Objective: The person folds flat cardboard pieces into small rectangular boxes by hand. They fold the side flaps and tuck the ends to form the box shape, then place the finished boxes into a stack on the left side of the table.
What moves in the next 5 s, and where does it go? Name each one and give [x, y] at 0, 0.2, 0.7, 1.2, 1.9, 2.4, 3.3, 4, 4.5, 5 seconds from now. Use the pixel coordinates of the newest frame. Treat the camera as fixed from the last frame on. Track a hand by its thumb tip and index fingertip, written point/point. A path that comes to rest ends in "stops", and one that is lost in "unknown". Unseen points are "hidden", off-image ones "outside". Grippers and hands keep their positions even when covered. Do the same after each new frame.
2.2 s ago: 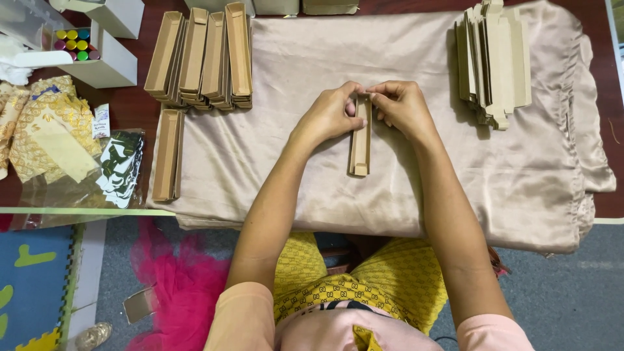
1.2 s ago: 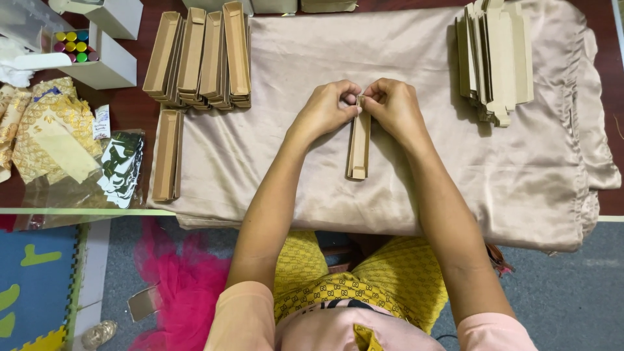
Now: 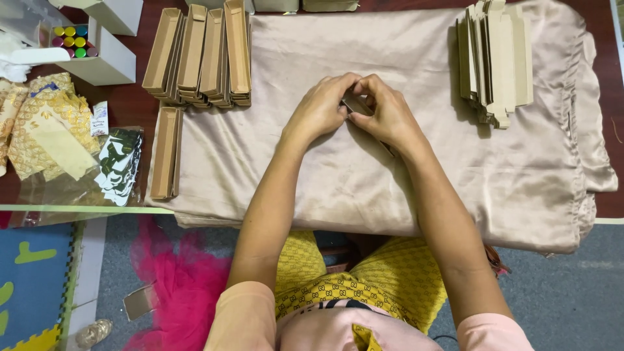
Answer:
narrow brown cardboard box: [371, 121] [368, 113] [378, 118] [356, 92] [354, 90] [355, 92] [361, 97] [339, 90] [362, 77] [376, 73]
left hand: [343, 109]/[361, 84] [342, 109]/[353, 90] [347, 111]/[352, 108] [317, 92]/[323, 90] [318, 92]/[325, 88] [317, 92]/[325, 89] [343, 101]/[347, 98] [358, 110]/[360, 106] [356, 108]/[362, 103] [363, 109]/[361, 99]
right hand: [350, 118]/[356, 92] [354, 116]/[357, 104] [364, 90]/[366, 87] [400, 76]/[394, 88] [394, 99]/[385, 90] [390, 101]/[391, 92] [381, 108]/[379, 100] [371, 119]/[368, 112] [364, 116]/[367, 111] [368, 115]/[371, 92]

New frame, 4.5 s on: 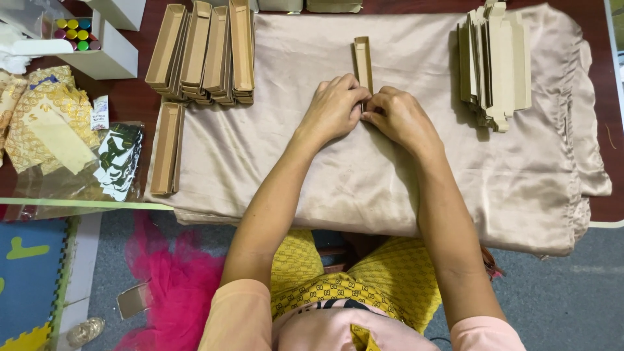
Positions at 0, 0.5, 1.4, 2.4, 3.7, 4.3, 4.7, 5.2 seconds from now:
narrow brown cardboard box: [365, 78] [379, 74] [376, 97] [345, 92] [379, 88] [365, 93] [355, 93] [351, 83]
left hand: [358, 109]/[365, 104] [365, 110]/[363, 100] [355, 109]/[354, 104] [353, 105]/[354, 102] [356, 106]/[355, 101] [350, 104]/[350, 100] [356, 106]/[356, 103] [357, 106]/[359, 101]
right hand: [366, 117]/[369, 112] [370, 116]/[373, 94] [371, 108]/[376, 102] [368, 115]/[372, 107] [374, 102]/[375, 88] [373, 106]/[379, 102] [368, 110]/[374, 104] [364, 114]/[370, 109]

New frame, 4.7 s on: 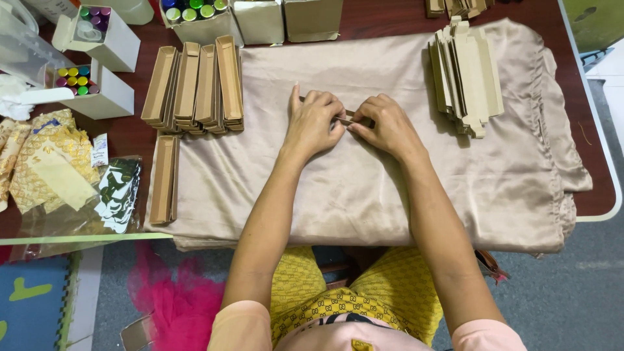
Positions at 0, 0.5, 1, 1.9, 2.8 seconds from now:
narrow brown cardboard box: [338, 114] [333, 105] [343, 96] [361, 112] [331, 115]

